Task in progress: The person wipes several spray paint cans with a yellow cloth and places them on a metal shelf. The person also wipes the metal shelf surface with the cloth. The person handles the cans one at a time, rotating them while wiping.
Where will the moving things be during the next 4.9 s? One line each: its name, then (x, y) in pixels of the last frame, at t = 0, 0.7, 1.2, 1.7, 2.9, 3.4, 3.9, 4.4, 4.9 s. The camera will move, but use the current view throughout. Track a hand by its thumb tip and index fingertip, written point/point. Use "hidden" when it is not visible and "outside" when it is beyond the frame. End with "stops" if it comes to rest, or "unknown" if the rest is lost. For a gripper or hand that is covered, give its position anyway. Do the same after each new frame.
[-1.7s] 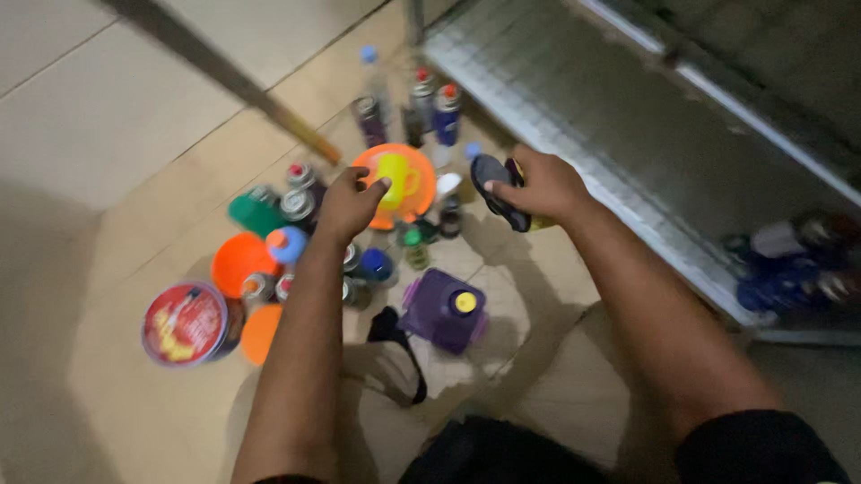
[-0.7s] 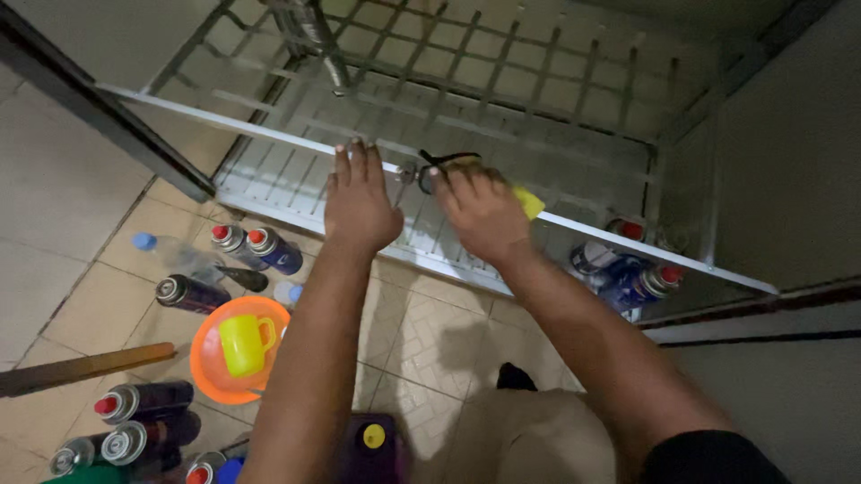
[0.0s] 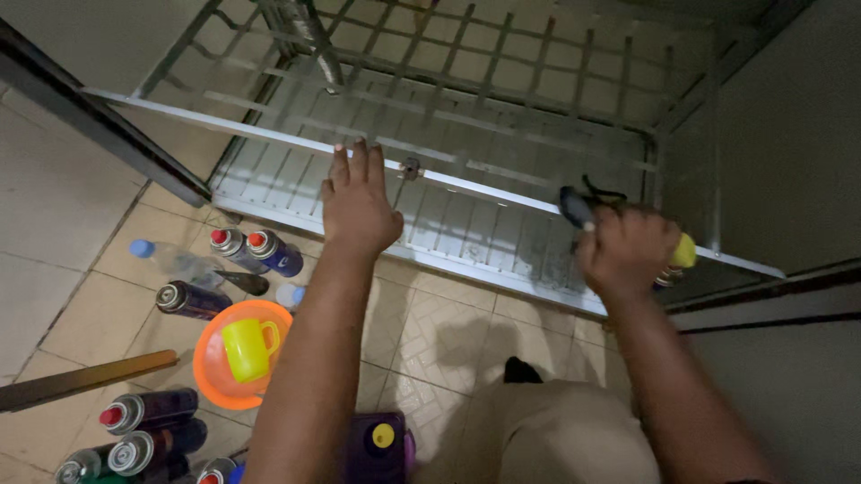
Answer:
yellow cloth with dark trim: (622, 222) (521, 202) (511, 225) (489, 246) (434, 243) (420, 244) (432, 211) (460, 198) (429, 209)
left hand: (392, 214)/(370, 144) (386, 223)/(368, 151) (388, 227)/(360, 163) (395, 281)/(379, 238) (383, 275)/(371, 234) (370, 277)/(363, 237) stops
right hand: (587, 226)/(599, 208) (506, 216)/(494, 197) (499, 246)/(488, 238) (480, 290)/(483, 258) (445, 290)/(437, 262) (423, 304)/(413, 257) (429, 259)/(433, 225) (434, 237)/(447, 219) (431, 245)/(436, 220)

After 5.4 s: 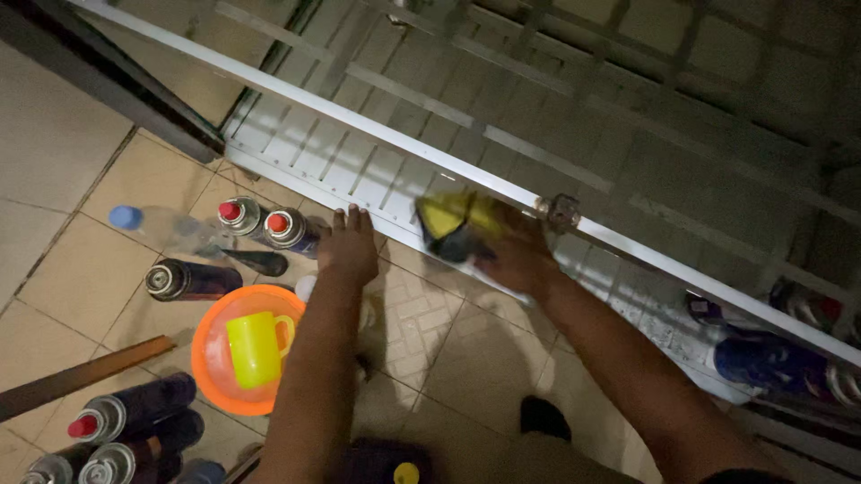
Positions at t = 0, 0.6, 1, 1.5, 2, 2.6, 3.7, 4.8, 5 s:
yellow cloth with dark trim: (457, 223) (461, 196) (423, 241) (474, 213) (568, 155) (507, 167) (412, 213) (392, 210) (396, 203)
left hand: (365, 250)/(360, 210) (365, 251)/(360, 208) (366, 252)/(362, 209) (365, 255)/(362, 209) (365, 254)/(361, 208) (365, 254)/(362, 207) (366, 254)/(362, 205) (347, 234)/(338, 203) (354, 235)/(348, 208)
right hand: (467, 260)/(466, 225) (473, 230)/(482, 195) (450, 304)/(424, 265) (467, 279)/(466, 231) (513, 228)/(523, 210) (495, 228)/(509, 204) (455, 220)/(434, 206) (407, 240)/(396, 214) (411, 214)/(396, 199)

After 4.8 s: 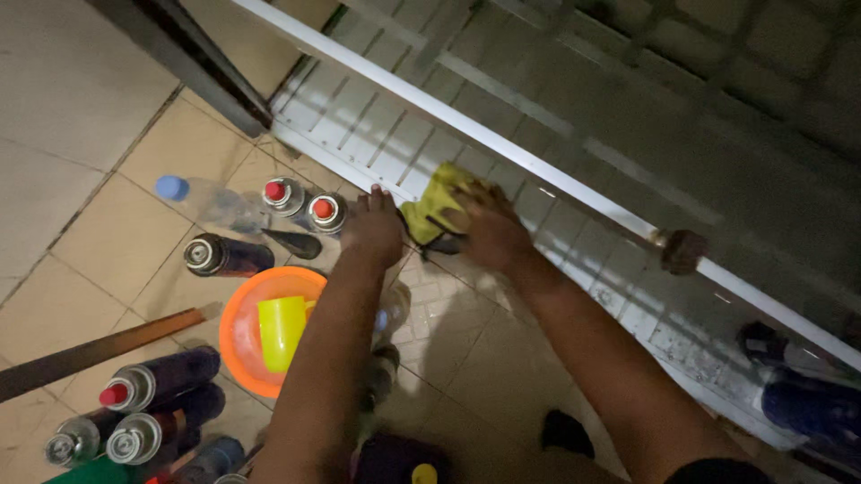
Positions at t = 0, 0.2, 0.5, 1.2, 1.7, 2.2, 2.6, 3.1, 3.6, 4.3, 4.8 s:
yellow cloth with dark trim: (441, 207) (446, 201) (448, 239) (437, 236) (364, 157) (333, 144) (376, 177) (476, 246) (469, 244) (451, 245) (548, 330)
left hand: (390, 225)/(383, 192) (398, 228)/(394, 198) (386, 267)/(384, 221) (354, 343)/(347, 289) (266, 291)/(242, 247) (256, 291)/(231, 244) (270, 294)/(248, 250) (317, 334)/(300, 284) (326, 343)/(313, 294) (333, 336)/(320, 287) (354, 358)/(333, 296)
right hand: (452, 241)/(444, 212) (461, 214)/(447, 197) (462, 267)/(439, 243) (458, 264)/(433, 234) (369, 173)/(357, 148) (343, 158)/(320, 141) (394, 190)/(369, 169) (495, 268)/(473, 238) (480, 265)/(460, 233) (459, 274)/(443, 249) (565, 355)/(541, 330)

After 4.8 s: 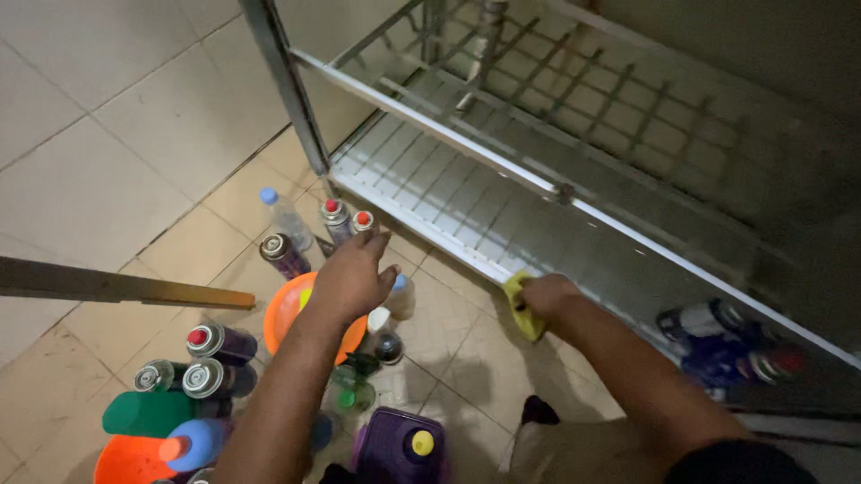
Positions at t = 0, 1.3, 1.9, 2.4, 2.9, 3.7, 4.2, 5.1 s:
yellow cloth with dark trim: (523, 304) (651, 263) (577, 231) (640, 255) (680, 267) (608, 238) (719, 307) (550, 190)
left hand: (397, 269)/(387, 231) (455, 303)/(443, 261) (451, 307)/(441, 266) (439, 310)/(426, 272) (419, 314)/(410, 274) (423, 311)/(414, 272) (422, 308)/(412, 269) (418, 310)/(406, 270)
right hand: (536, 320)/(518, 307) (659, 301)/(655, 262) (591, 263)/(576, 228) (644, 294)/(644, 257) (685, 291)/(691, 263) (615, 275)/(607, 239) (727, 325)/(740, 297) (554, 223)/(560, 180)

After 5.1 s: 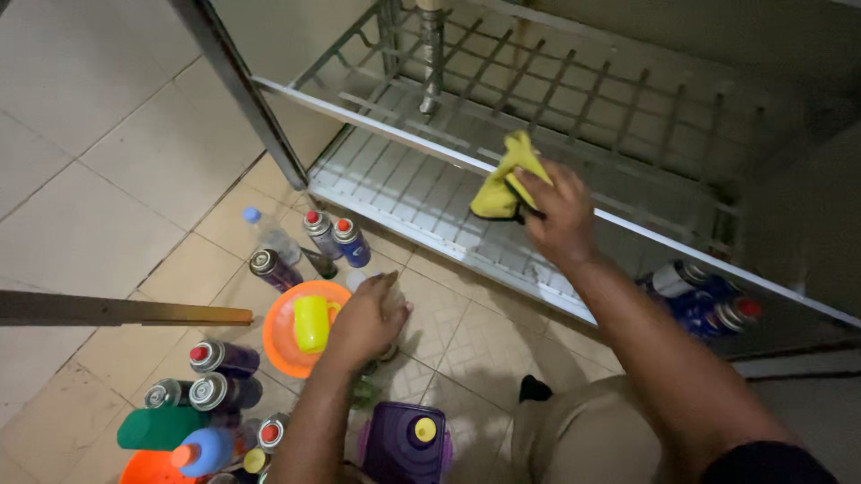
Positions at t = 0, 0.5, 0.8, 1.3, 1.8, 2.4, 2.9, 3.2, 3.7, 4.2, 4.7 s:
yellow cloth with dark trim: (510, 181) (429, 156) (401, 147) (469, 172) (397, 145) (408, 152) (476, 174) (466, 164) (407, 153) (454, 175) (457, 328)
left hand: (405, 309)/(391, 273) (390, 308)/(379, 274) (385, 303)/(371, 270) (372, 301)/(358, 264) (371, 302)/(357, 268) (365, 308)/(348, 276) (361, 324)/(341, 290) (354, 328)/(335, 294) (354, 328)/(335, 296) (356, 336)/(338, 305) (350, 365)/(333, 335)
right hand: (519, 212)/(516, 171) (434, 172)/(423, 152) (407, 162)/(392, 142) (482, 194)/(465, 171) (405, 162)/(393, 143) (420, 169)/(403, 149) (486, 191)/(473, 169) (477, 180)/(466, 158) (419, 164)/(404, 146) (468, 187)/(449, 169) (483, 323)/(447, 316)

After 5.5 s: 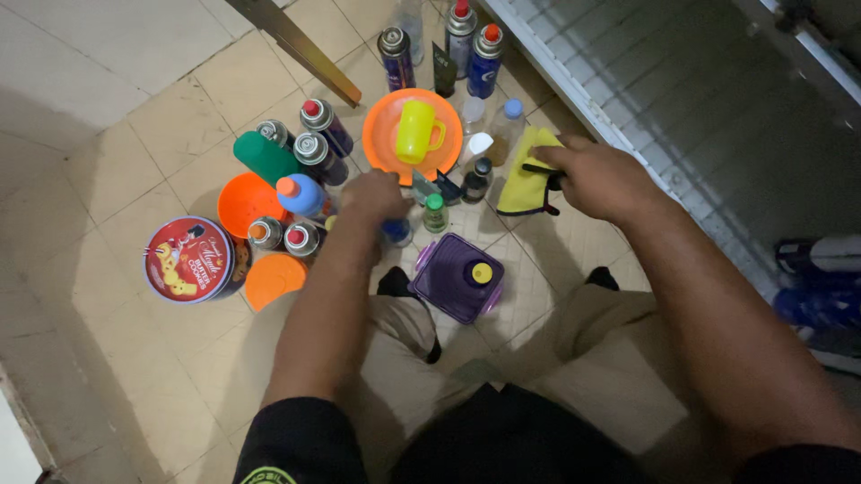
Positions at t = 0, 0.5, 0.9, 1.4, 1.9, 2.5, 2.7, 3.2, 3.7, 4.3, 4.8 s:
yellow cloth with dark trim: (530, 173) (503, 172) (506, 166) (517, 149) (515, 91) (537, 107) (601, 90) (571, 80) (555, 100) (593, 113) (540, 132)
spray can with orange cap and white label: hidden hidden hidden (372, 159) (468, 113) (498, 125) (550, 145) (519, 129) (511, 127) (550, 175) (496, 116)
left hand: (403, 201)/(393, 190) (381, 209)/(379, 206) (379, 203)/(376, 197) (390, 182)/(352, 136) (488, 142)/(450, 84) (493, 74)/(474, 37) (558, 107)/(532, 48) (531, 86)/(506, 40) (515, 73)/(493, 32) (578, 130)/(567, 88) (500, 67)/(475, 41)
right hand: (571, 183)/(535, 154) (534, 178)/(503, 151) (537, 172)/(510, 146) (562, 161)/(530, 122) (534, 174)/(520, 98) (536, 153)/(580, 76) (599, 111)/(627, 44) (550, 144)/(587, 66) (539, 135)/(562, 76) (632, 87)/(617, 44) (527, 146)/(555, 89)

